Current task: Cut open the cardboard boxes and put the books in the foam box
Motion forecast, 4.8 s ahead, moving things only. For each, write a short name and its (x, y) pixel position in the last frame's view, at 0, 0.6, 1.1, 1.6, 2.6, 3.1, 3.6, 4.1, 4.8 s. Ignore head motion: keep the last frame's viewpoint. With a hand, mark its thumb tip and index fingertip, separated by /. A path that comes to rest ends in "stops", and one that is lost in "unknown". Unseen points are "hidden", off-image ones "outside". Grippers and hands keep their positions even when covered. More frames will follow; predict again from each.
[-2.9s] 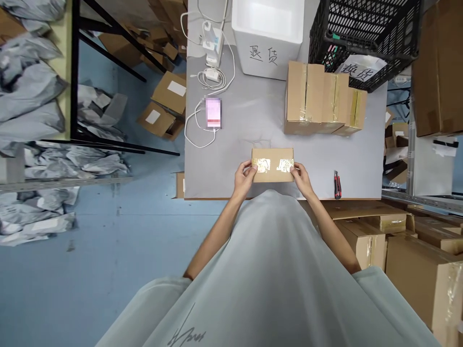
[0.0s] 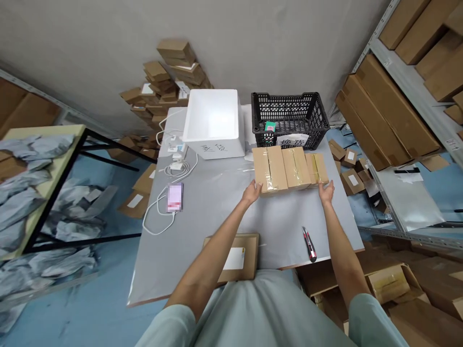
small taped cardboard box with white label: (235, 257) (227, 266) (216, 257) (227, 255) (214, 263) (208, 265) (213, 263) (217, 262) (228, 254)
red and black utility knife: (309, 245) (309, 245) (309, 245) (309, 245) (221, 259) (204, 264) (195, 271) (215, 263) (291, 239)
left hand: (265, 182)/(261, 182) (205, 249)/(212, 249) (197, 263)/(201, 253) (211, 254)/(210, 249) (201, 268)/(207, 252) (201, 270)/(208, 253) (204, 267)/(210, 250) (203, 267)/(209, 250) (207, 262)/(207, 247)
right hand: (319, 180)/(329, 177) (255, 248)/(255, 250) (247, 261)/(257, 249) (263, 246)/(265, 240) (229, 260)/(231, 254) (217, 262)/(216, 261) (205, 275)/(206, 272) (226, 266)/(225, 264) (298, 243)/(295, 241)

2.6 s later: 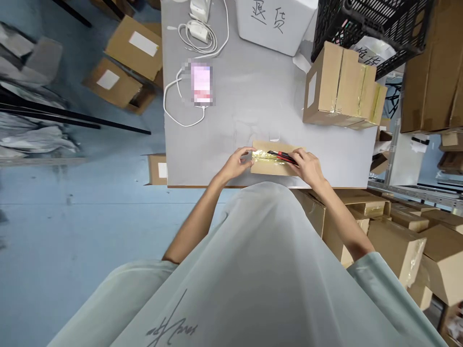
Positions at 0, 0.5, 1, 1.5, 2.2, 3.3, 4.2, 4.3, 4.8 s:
small taped cardboard box with white label: (275, 159) (270, 159) (273, 159) (277, 159) (282, 157) (298, 152) (291, 151) stops
red and black utility knife: (284, 157) (264, 158) (260, 160) (274, 160) (331, 162) (321, 159) (279, 164) (279, 164) (275, 160)
left hand: (254, 162)/(256, 152) (254, 164)/(257, 152) (255, 163)/(258, 151) (254, 163)/(256, 150) (257, 160)/(254, 148) (281, 176)/(269, 132) (267, 144)/(268, 140) stops
right hand: (289, 160)/(287, 157) (277, 159)/(270, 160) (268, 165)/(262, 166) (283, 165)/(277, 165) (335, 167)/(331, 165) (314, 164)/(320, 160) (278, 171)/(280, 158) stops

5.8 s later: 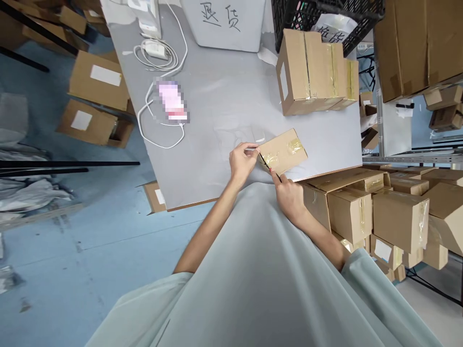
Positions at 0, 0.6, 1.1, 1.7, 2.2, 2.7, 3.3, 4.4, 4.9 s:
small taped cardboard box with white label: (282, 153) (286, 148) (280, 148) (280, 149) (281, 149) (284, 150) (286, 148) (267, 150) (264, 155)
red and black utility knife: (271, 171) (314, 165) (305, 152) (301, 144) (305, 146) (310, 155) (317, 154) (299, 152) (280, 156)
left hand: (258, 148)/(259, 147) (293, 153)/(295, 143) (302, 158)/(299, 144) (300, 158)/(299, 143) (301, 159)/(301, 144) (300, 162)/(301, 148) (300, 162)/(299, 136) (246, 167)/(248, 164) (237, 169)/(237, 164)
right hand: (282, 186)/(272, 173) (315, 170)/(313, 158) (308, 159)/(305, 145) (307, 157)/(304, 139) (313, 160)/(305, 139) (320, 171)/(311, 154) (316, 157)/(311, 158) (295, 157)/(294, 157) unknown

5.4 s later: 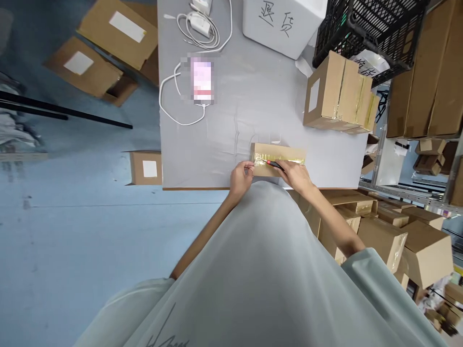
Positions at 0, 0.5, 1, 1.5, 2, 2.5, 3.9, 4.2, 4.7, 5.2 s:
small taped cardboard box with white label: (278, 161) (277, 163) (279, 170) (280, 168) (278, 165) (279, 166) (291, 162) stops
red and black utility knife: (275, 165) (267, 164) (277, 169) (323, 181) (308, 175) (304, 173) (322, 167) (317, 164) (313, 168) (279, 177)
left hand: (252, 169)/(253, 166) (252, 170)/(254, 167) (255, 170)/(257, 168) (254, 169)/(255, 166) (263, 158)/(258, 158) (262, 160)/(257, 162) unknown
right hand: (276, 168)/(275, 164) (274, 167)/(272, 165) (289, 173)/(283, 172) (327, 184)/(322, 183) (309, 169)/(302, 174) (304, 168)/(298, 173) (322, 164)/(313, 166) (317, 168)/(311, 163) (309, 171)/(305, 168) (279, 182)/(280, 171)

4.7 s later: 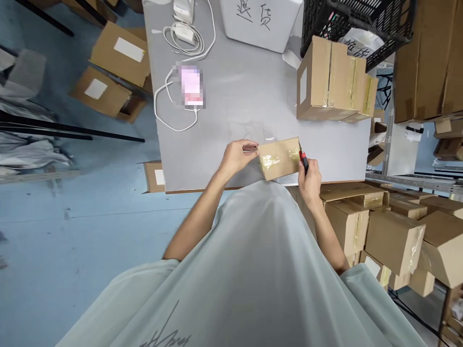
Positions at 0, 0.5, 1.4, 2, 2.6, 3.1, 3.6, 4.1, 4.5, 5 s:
red and black utility knife: (304, 159) (263, 171) (260, 170) (266, 187) (322, 177) (321, 159) (317, 156) (331, 169) (327, 154) (327, 139)
left hand: (259, 153)/(259, 147) (259, 154)/(260, 148) (260, 153)/(260, 149) (258, 151)/(260, 150) (295, 164)/(299, 159) (295, 166)/(300, 159) (296, 166)/(300, 160) (296, 165)/(300, 160) (268, 162)/(254, 155) (269, 152)/(262, 152)
right hand: (299, 162)/(297, 161) (269, 177)/(270, 165) (267, 179)/(270, 169) (273, 196)/(272, 186) (313, 184)/(314, 171) (305, 171)/(305, 159) (304, 175)/(306, 159) (320, 181)/(320, 166) (310, 158)/(305, 155) (301, 157)/(295, 149)

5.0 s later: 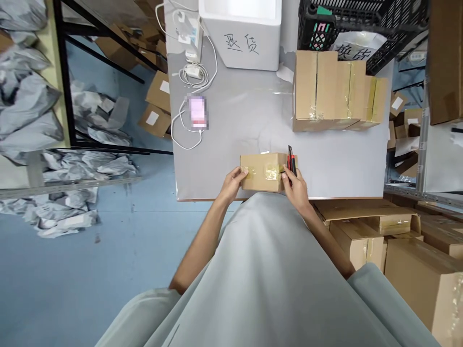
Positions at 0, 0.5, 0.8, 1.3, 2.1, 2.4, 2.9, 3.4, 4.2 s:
small taped cardboard box with white label: (263, 173) (248, 172) (244, 172) stops
red and black utility knife: (291, 162) (302, 170) (306, 174) (297, 180) stops
left hand: (247, 171)/(248, 169) (228, 169)/(228, 171) (219, 169)/(220, 170) (221, 179)/(222, 175) (225, 194)/(224, 184) (225, 190)/(223, 183) (232, 178)/(225, 166) (207, 174)/(202, 167) (266, 178)/(266, 175)
right hand: (283, 175)/(280, 166) (301, 173)/(303, 166) (306, 176)/(309, 175) (264, 176)/(271, 173) (272, 148)/(275, 146) (271, 148)/(274, 150) (253, 178)/(253, 180) (281, 177)/(278, 172) (274, 175)/(271, 172)

